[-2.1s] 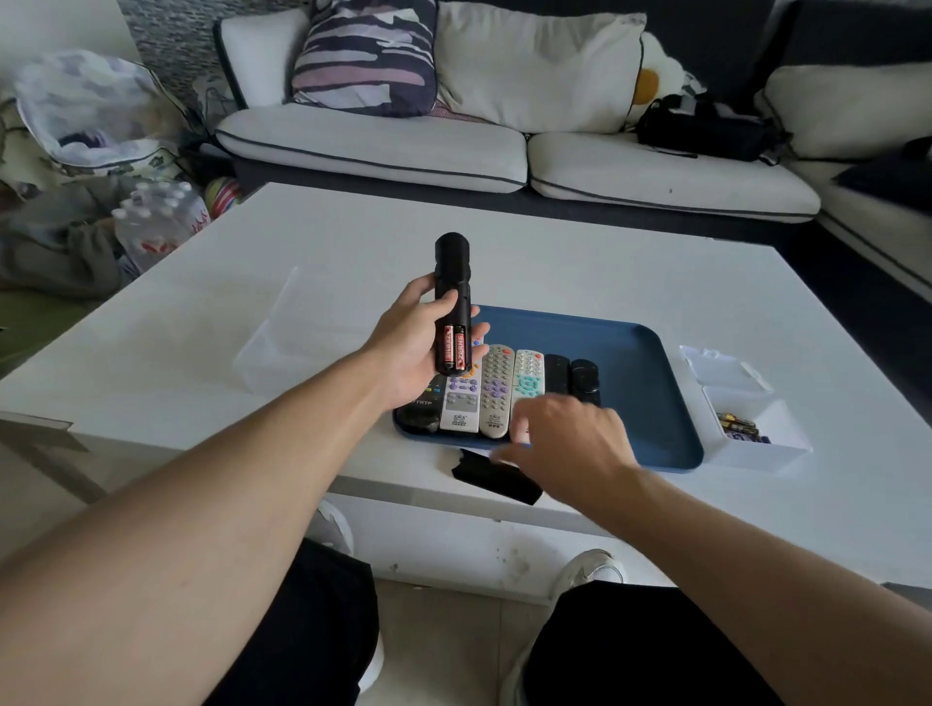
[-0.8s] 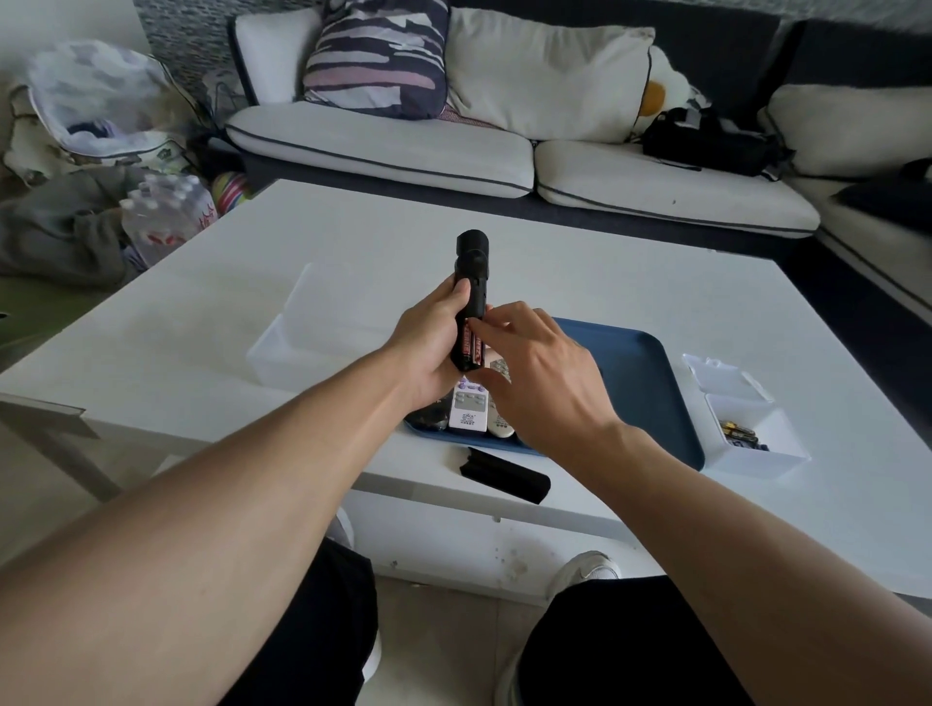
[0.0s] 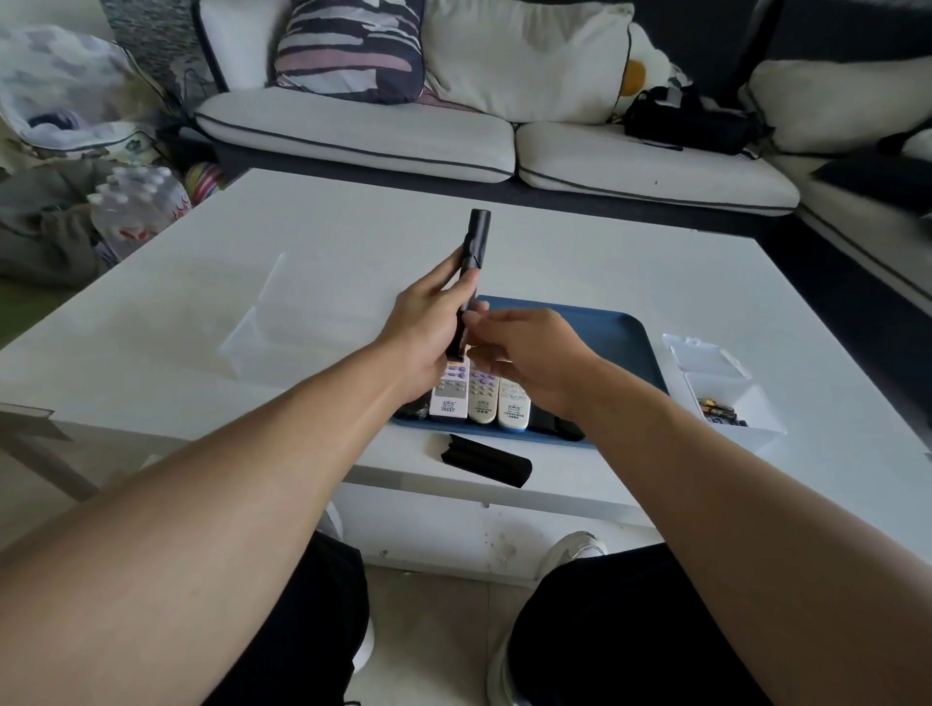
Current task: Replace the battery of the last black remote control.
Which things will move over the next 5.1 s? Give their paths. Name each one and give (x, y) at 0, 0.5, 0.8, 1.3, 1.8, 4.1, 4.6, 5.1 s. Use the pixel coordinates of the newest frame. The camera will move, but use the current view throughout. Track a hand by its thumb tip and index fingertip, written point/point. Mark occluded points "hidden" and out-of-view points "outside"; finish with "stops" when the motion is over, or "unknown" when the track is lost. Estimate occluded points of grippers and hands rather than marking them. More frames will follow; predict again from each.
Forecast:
slim black remote control: (469, 284) (476, 301) (483, 308) (470, 332) (461, 364) hidden (441, 323) (503, 322)
red and black battery: hidden hidden hidden hidden hidden hidden (440, 640) (721, 323)
left hand: (480, 272)/(480, 245) (478, 282)/(488, 305) (483, 294)/(501, 317) (478, 352)/(484, 334) (476, 350)/(491, 347) unknown
right hand: (469, 316)/(463, 334) (461, 345)/(449, 340) (457, 356)/(441, 350) (469, 358)/(459, 366) (491, 359)/(467, 361) unknown

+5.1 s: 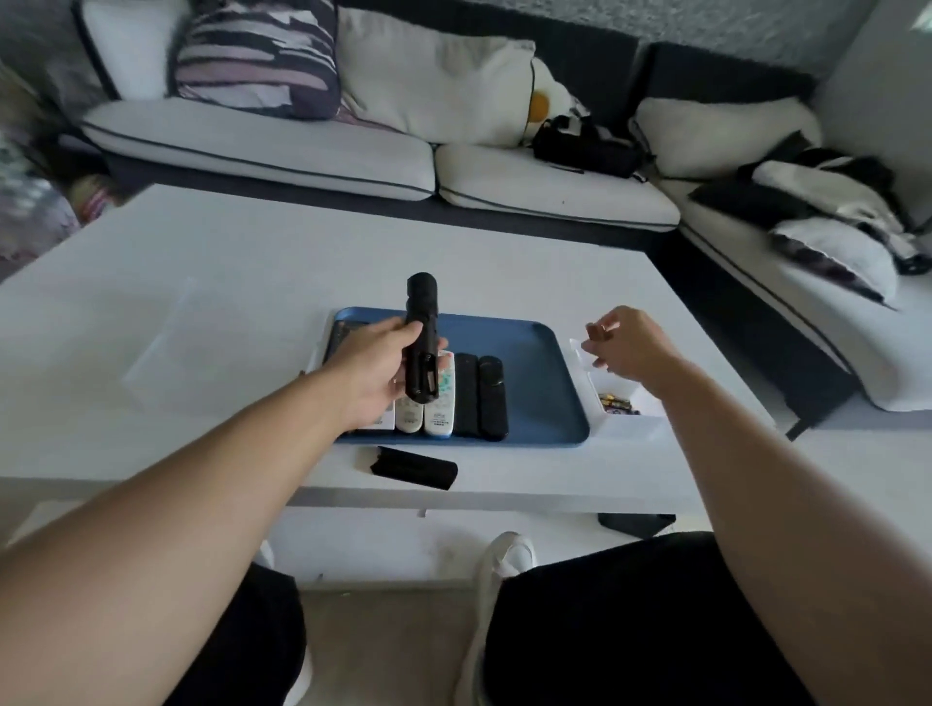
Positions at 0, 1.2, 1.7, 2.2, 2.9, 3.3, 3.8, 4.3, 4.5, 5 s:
slim black remote control: (421, 336) (304, 322) (192, 337) (180, 346) (180, 348) (230, 336) (331, 328) (354, 306) (361, 306) (388, 316)
purple and silver battery: hidden hidden hidden hidden (259, 370) (288, 309) (385, 308) (418, 304) (424, 301) (450, 385)
purple and silver battery: hidden hidden hidden hidden (243, 372) (294, 321) (377, 304) (400, 324) (396, 314) hidden
left hand: (418, 329)/(433, 328) (302, 313)/(314, 316) (178, 328)/(192, 327) (167, 341)/(177, 336) (166, 344)/(182, 341) (213, 329)/(236, 327) (319, 304)/(341, 320) (349, 300)/(364, 300) (356, 301)/(373, 301) (393, 324)/(404, 319)
right hand: (583, 346)/(595, 338) (380, 347)/(368, 349) (304, 365)/(294, 364) (283, 364)/(277, 372) (261, 374)/(253, 375) (285, 300)/(280, 296) (372, 299)/(355, 291) (401, 324)/(380, 303) (400, 316)/(382, 312) (400, 337)/(410, 325)

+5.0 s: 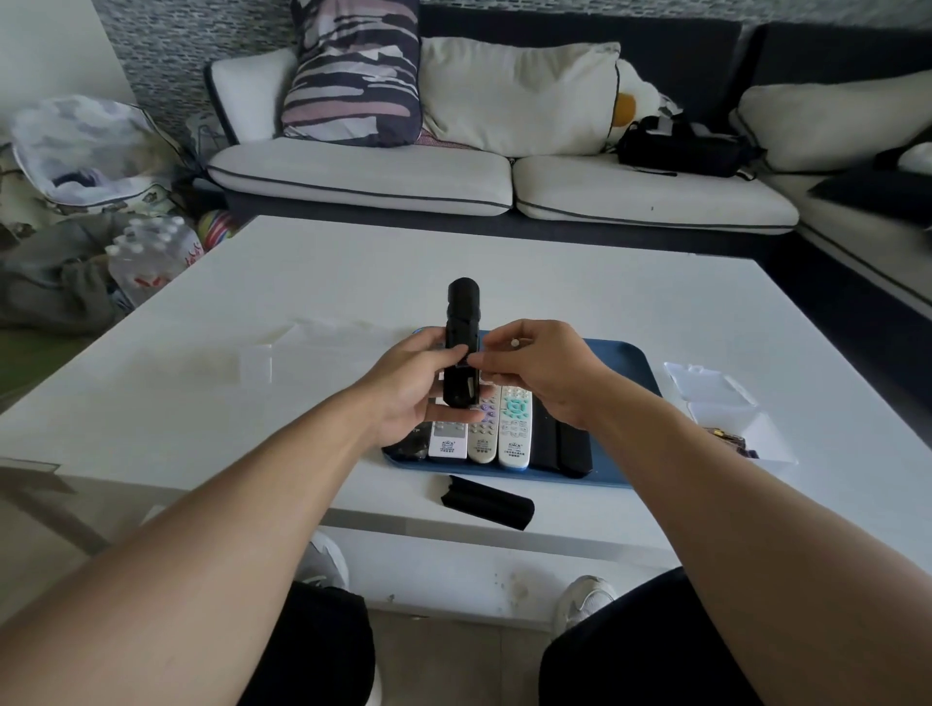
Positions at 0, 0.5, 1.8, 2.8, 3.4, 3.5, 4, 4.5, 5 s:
slim black remote control: (462, 341) (462, 348) (422, 410) (375, 626) (386, 636) (392, 633) (397, 636) (401, 635) (332, 677)
black battery cover: (488, 502) (488, 502) (488, 502) (488, 502) (488, 502) (488, 502) (446, 689) outside (445, 699)
purple and silver battery: (526, 418) (553, 511) (553, 511) (430, 689) hidden hidden hidden hidden hidden
left hand: (466, 350)/(478, 343) (466, 355)/(489, 356) (427, 420)/(444, 418) (390, 644)/(381, 621) (403, 655)/(392, 638) (409, 651)/(399, 634) (411, 657)/(405, 642) (416, 652)/(409, 634) outside
right hand: (473, 364)/(484, 350) (467, 342)/(482, 349) (460, 393)/(446, 412) (436, 686)/(450, 666) (467, 664)/(472, 669) (465, 681)/(478, 694) outside/(482, 697) outside/(468, 681) (446, 677)/(461, 640)

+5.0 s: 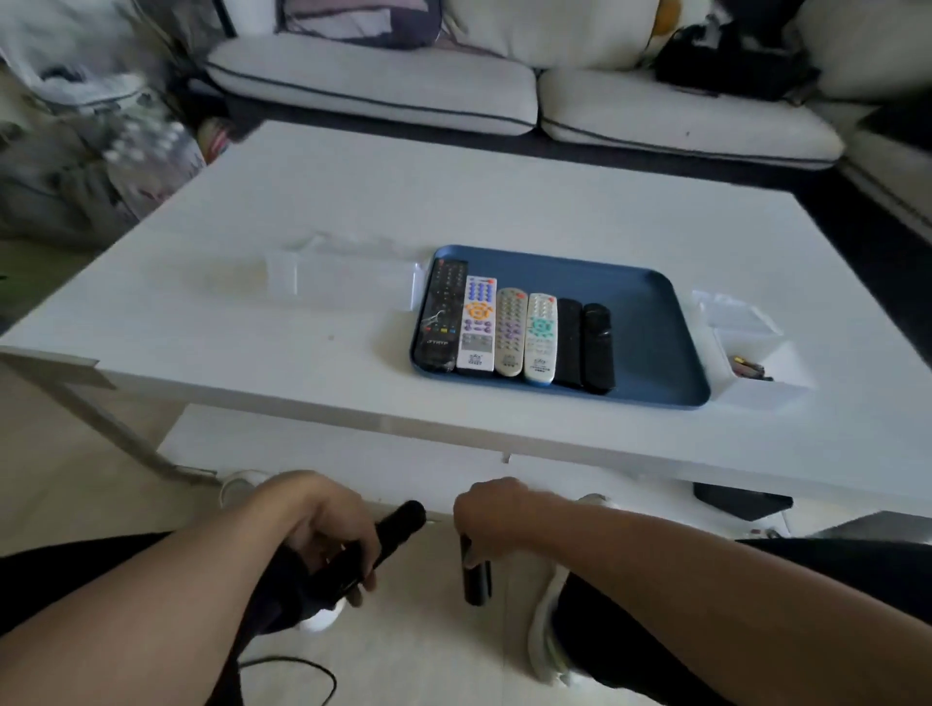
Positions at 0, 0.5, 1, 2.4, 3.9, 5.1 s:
slim black remote control: (367, 553) (497, 303) (498, 263) (522, 258) (488, 231) (465, 249)
black battery cover: (476, 569) (591, 289) (556, 300) hidden (553, 291) (553, 291)
purple and silver battery: hidden hidden hidden hidden (553, 237) (509, 272)
purple and silver battery: hidden hidden hidden (526, 298) (526, 271) (498, 287)
left hand: (358, 586)/(367, 580) (516, 329)/(520, 313) (509, 259)/(514, 258) (534, 259)/(550, 266) (517, 253)/(514, 242) (494, 269)/(484, 259)
right hand: (468, 559)/(482, 531) (605, 287)/(642, 301) (583, 295)/(597, 307) (522, 287)/(533, 265) (539, 252)/(543, 242) (573, 299)/(548, 272)

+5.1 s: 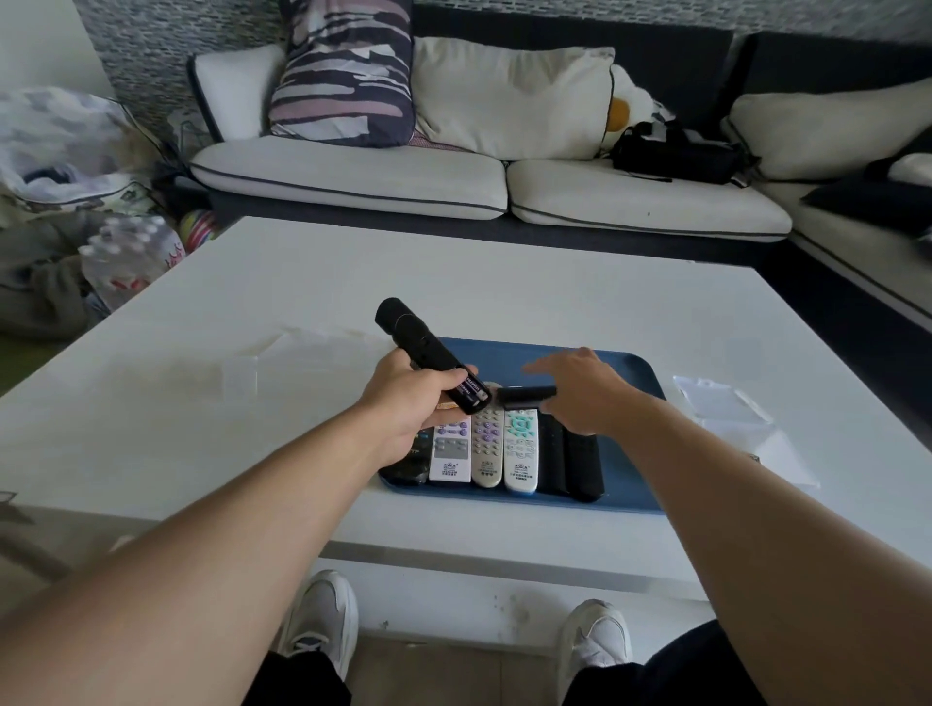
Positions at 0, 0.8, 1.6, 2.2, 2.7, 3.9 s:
slim black remote control: (433, 355) (426, 354) (444, 339) (454, 337) (506, 380) (492, 357)
black battery cover: (529, 395) (528, 395) (484, 365) (524, 352) (531, 370) (516, 374)
left hand: (463, 375)/(453, 364) (439, 338)/(445, 349) (473, 327)/(464, 340) (490, 338)/(479, 341) (544, 420)/(544, 390) (492, 334)/(449, 307)
right hand: (550, 398)/(523, 368) (541, 407)/(534, 382) (479, 366)/(490, 360) (536, 345)/(549, 335) (529, 348)/(519, 334) (528, 378)/(507, 387)

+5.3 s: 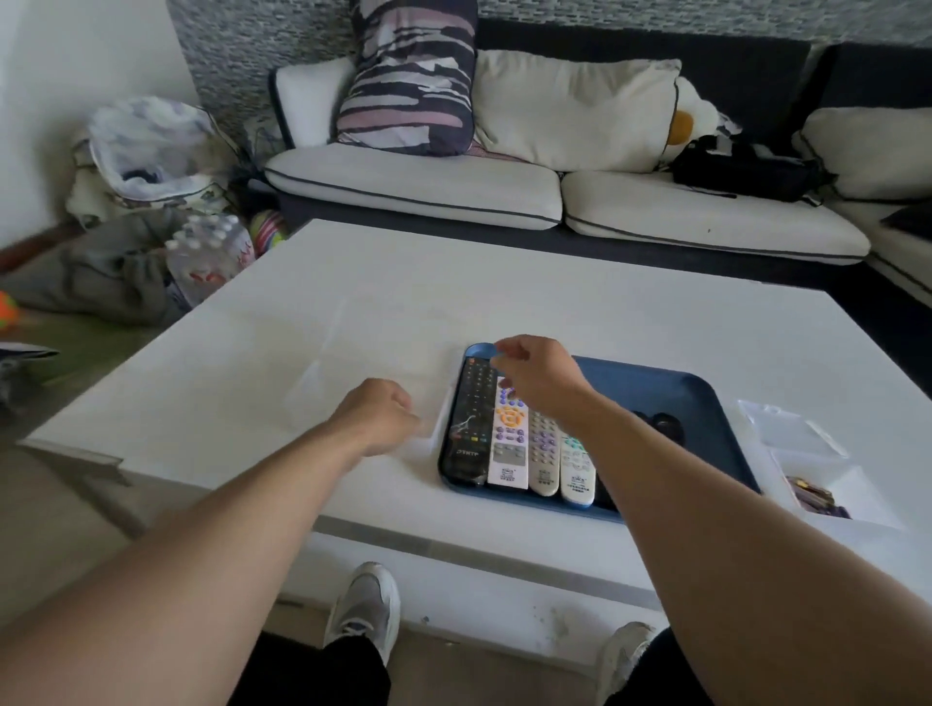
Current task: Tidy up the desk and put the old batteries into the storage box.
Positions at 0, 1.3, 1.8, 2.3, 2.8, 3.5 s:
small white lidded box: (827, 491) (827, 491) (827, 491) (834, 492) (856, 498) (867, 518)
left hand: (418, 422)/(414, 410) (358, 398)/(341, 372) (668, 410)/(650, 378) (841, 528)/(754, 413) (821, 517)/(768, 404) (815, 535)/(795, 445)
right hand: (501, 357)/(496, 346) (407, 416)/(411, 393) (812, 390)/(815, 380) (843, 469)/(846, 448) (896, 436)/(866, 442) (876, 487)/(897, 481)

